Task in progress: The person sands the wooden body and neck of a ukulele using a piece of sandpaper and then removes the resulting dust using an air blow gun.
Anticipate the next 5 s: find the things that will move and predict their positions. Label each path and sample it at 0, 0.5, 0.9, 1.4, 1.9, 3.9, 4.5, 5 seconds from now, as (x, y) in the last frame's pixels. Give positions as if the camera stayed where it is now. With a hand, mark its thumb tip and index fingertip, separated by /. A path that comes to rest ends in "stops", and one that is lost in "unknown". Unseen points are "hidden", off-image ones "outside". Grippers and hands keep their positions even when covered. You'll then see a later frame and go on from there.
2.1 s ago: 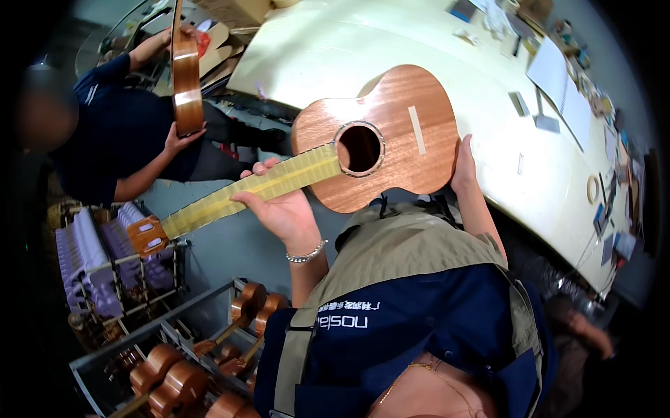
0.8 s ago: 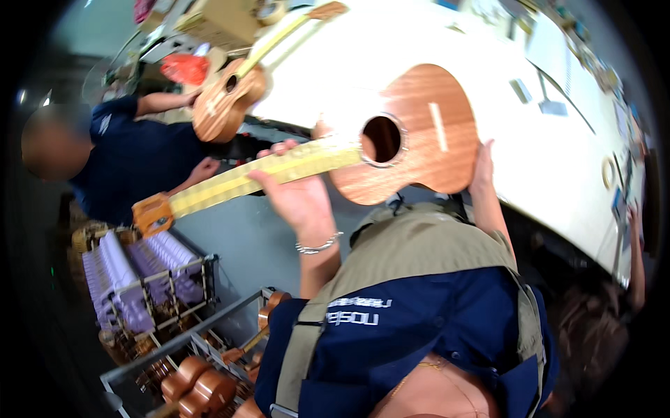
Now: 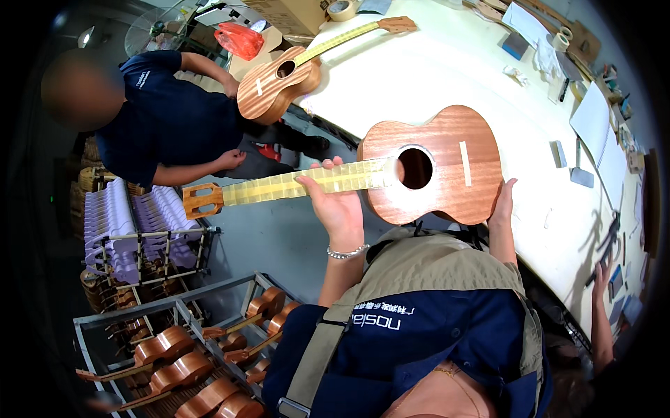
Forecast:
wooden ukulele with taped fretboard: (398, 170) (399, 168) (416, 164) (531, 159) (560, 201) (570, 130) (590, 133) (610, 174)
small folded gray sandpaper: (558, 154) (558, 154) (558, 154) (558, 154) (558, 154) (558, 154) (584, 160) (580, 176)
left hand: (296, 180)/(316, 167) (291, 174)/(312, 169) (289, 154)/(320, 147) (557, 120)/(551, 138) (617, 224)/(584, 203) (575, 38)/(566, 10) (615, 99)/(608, 83) unknown
right hand: (514, 178)/(490, 168) (522, 181)/(497, 165) (527, 188)/(502, 168) (539, 211)/(544, 181) (519, 227)/(542, 213) (547, 181)/(551, 182) (582, 171)/(592, 150) (560, 178)/(577, 164)

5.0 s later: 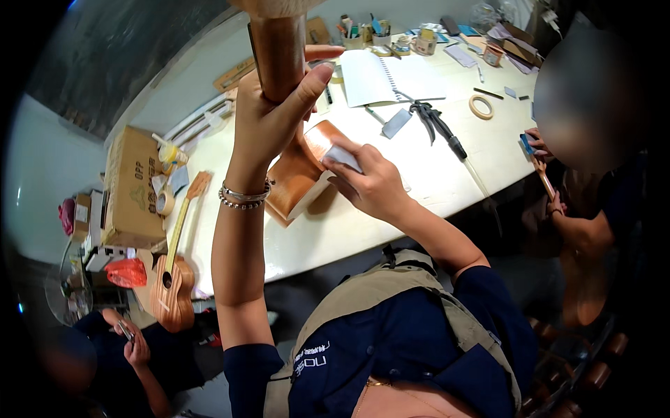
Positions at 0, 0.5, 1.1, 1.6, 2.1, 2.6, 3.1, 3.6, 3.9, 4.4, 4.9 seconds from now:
wooden ukulele with taped fretboard: (301, 162) (311, 159) (283, 163) (276, 157) (277, 154) (245, 165) (260, 171) (257, 198) (261, 201) (282, 195) (282, 199)
small folded gray sandpaper: (343, 158) (342, 164) (328, 152) (361, 154) (373, 188) (363, 136) (352, 131) stops
left hand: (327, 71)/(325, 81) (342, 73)/(332, 87) (309, 63)/(314, 52) (258, 53)/(267, 43) (223, 64)/(233, 51) (140, 173)/(144, 141) (170, 253)/(153, 234) (168, 244)/(168, 243) (173, 261)/(182, 270) (173, 242)/(187, 256) (170, 242)/(186, 253)
right hand: (336, 179)/(326, 159) (341, 178)/(331, 158) (321, 181)/(317, 154) (392, 134)/(354, 147) (373, 190)/(373, 186) (367, 156)/(369, 158) (340, 176)/(336, 180) (353, 165)/(350, 169) (352, 95)/(350, 97) (341, 45)/(340, 47) (336, 65)/(337, 64)

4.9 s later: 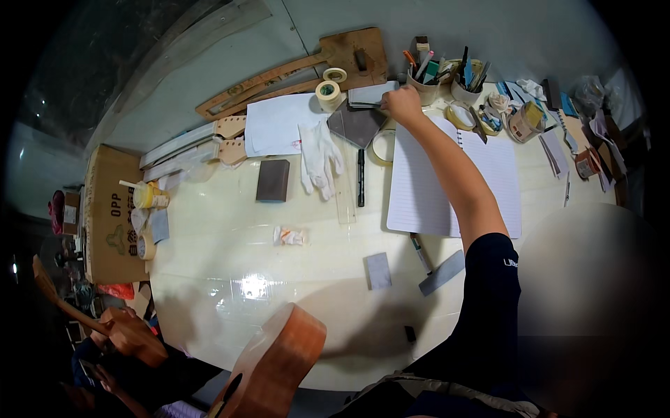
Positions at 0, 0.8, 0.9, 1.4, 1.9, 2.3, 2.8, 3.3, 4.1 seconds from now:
wooden ukulele with taped fretboard: (267, 371) (268, 383) (265, 387) (233, 411) (224, 417) (221, 410) (213, 401) (205, 410) outside
gray sandpaper sheet with yellow backing: (371, 96) (365, 99) (368, 114) (309, 351) (326, 410) (414, 226) (415, 209) (419, 208) (431, 209)
gray sandpaper sheet: hidden hidden hidden hidden hidden (414, 228) (414, 211) (415, 213) (406, 246)
left hand: outside outside outside outside/(118, 396) (154, 408)/(120, 383) (147, 402)/(121, 377) (143, 396)/(118, 374) (147, 399)/(125, 379) (160, 409)/(116, 404)
right hand: (384, 107)/(387, 104) (382, 96)/(383, 98) (387, 113)/(389, 114) (365, 332)/(373, 342) (379, 394)/(393, 402) (423, 239)/(429, 231) (382, 211)/(410, 198) (383, 204)/(410, 193) (439, 192)/(449, 173)

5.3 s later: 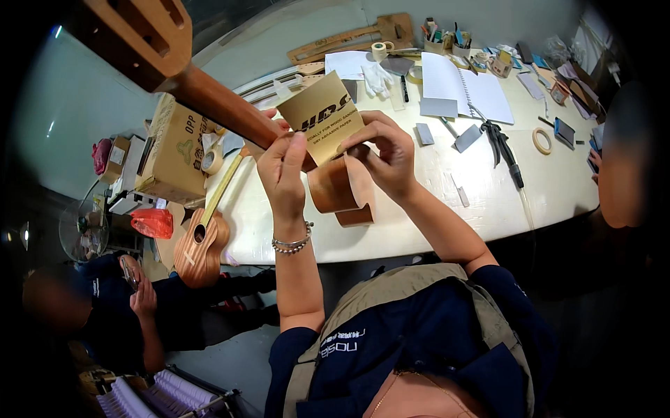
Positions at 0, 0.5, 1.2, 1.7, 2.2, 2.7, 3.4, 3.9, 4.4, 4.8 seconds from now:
wooden ukulele with taped fretboard: (330, 180) (332, 189) (332, 187) (335, 190) (331, 192) (334, 189) (332, 186) (340, 160) (445, 149) (459, 162)
gray sandpaper sheet with yellow backing: (320, 117) (323, 129) (331, 143) (331, 153) (312, 146) (321, 145) (324, 137) (394, 145) (459, 159) (462, 168)
left hand: (304, 140)/(309, 136) (307, 149)/(306, 157) (279, 166)/(308, 148) (320, 162)/(313, 157) (322, 168)/(308, 157) (321, 164)/(310, 162) (323, 154)/(310, 156) (285, 95)/(234, 79) (465, 80)/(454, 95) (507, 103)/(501, 105)
right hand: (343, 155)/(346, 137) (345, 141)/(357, 102) (350, 151)/(354, 149) (345, 148)/(345, 117) (333, 146)/(329, 140) (328, 140)/(331, 135) (332, 131)/(334, 132) (402, 150)/(393, 120) (449, 174)/(455, 150) (450, 187)/(457, 159)

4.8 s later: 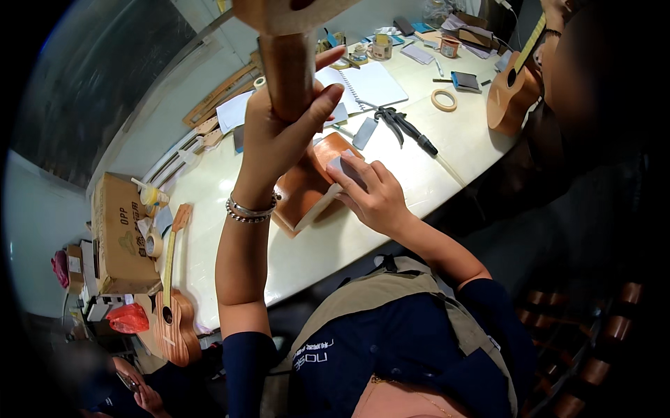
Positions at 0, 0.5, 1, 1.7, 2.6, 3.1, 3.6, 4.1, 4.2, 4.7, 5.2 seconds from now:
wooden ukulele with taped fretboard: (309, 176) (278, 176) (282, 178) (275, 174) (269, 182) (273, 181) (275, 174) (268, 172) stops
gray sandpaper sheet with yellow backing: (345, 170) (330, 163) (327, 149) (326, 156) (306, 141) (305, 140) (320, 155) (320, 159) (303, 139) (307, 147) (323, 159)
left hand: (335, 96)/(333, 101) (293, 80)/(286, 98) (305, 77)/(304, 53) (281, 78)/(277, 100) (271, 85)/(268, 103) (277, 86)/(273, 105) (271, 83)/(267, 102) (264, 82)/(261, 99) (267, 80)/(263, 98) (262, 79)/(258, 98) (264, 86)/(261, 105)
right hand: (344, 192)/(333, 166) (331, 197)/(320, 167) (337, 184)/(325, 160) (331, 189)/(312, 161) (320, 175)/(301, 149) (322, 173)/(298, 148) (331, 188)/(312, 163) (328, 187)/(306, 162) (324, 175)/(300, 151) (320, 182)/(301, 154) (329, 189)/(309, 161)

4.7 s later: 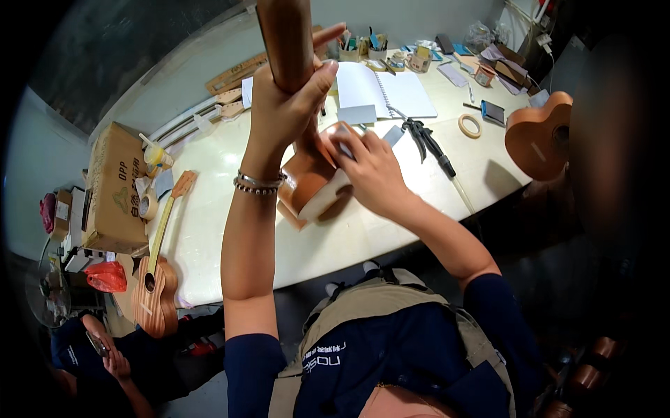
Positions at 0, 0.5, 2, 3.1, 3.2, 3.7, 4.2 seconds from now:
wooden ukulele with taped fretboard: (312, 165) (315, 168) (346, 175) (341, 189) (325, 184) (315, 176) (314, 177)
gray sandpaper sheet with yellow backing: (343, 143) (361, 160) (366, 174) (381, 191) (385, 178) (338, 150) (343, 157)
left hand: (334, 64)/(323, 83) (334, 72)/(324, 90) (360, 97)/(347, 113) (359, 103)/(350, 110) (341, 92)/(334, 101) (333, 115)/(308, 133) (340, 125)/(340, 96)
right hand: (347, 182)/(336, 150) (358, 191)/(348, 159) (360, 180)/(361, 142) (362, 185)/(369, 173) (366, 174)/(373, 166) (323, 151)/(337, 145) (325, 150)/(336, 144)

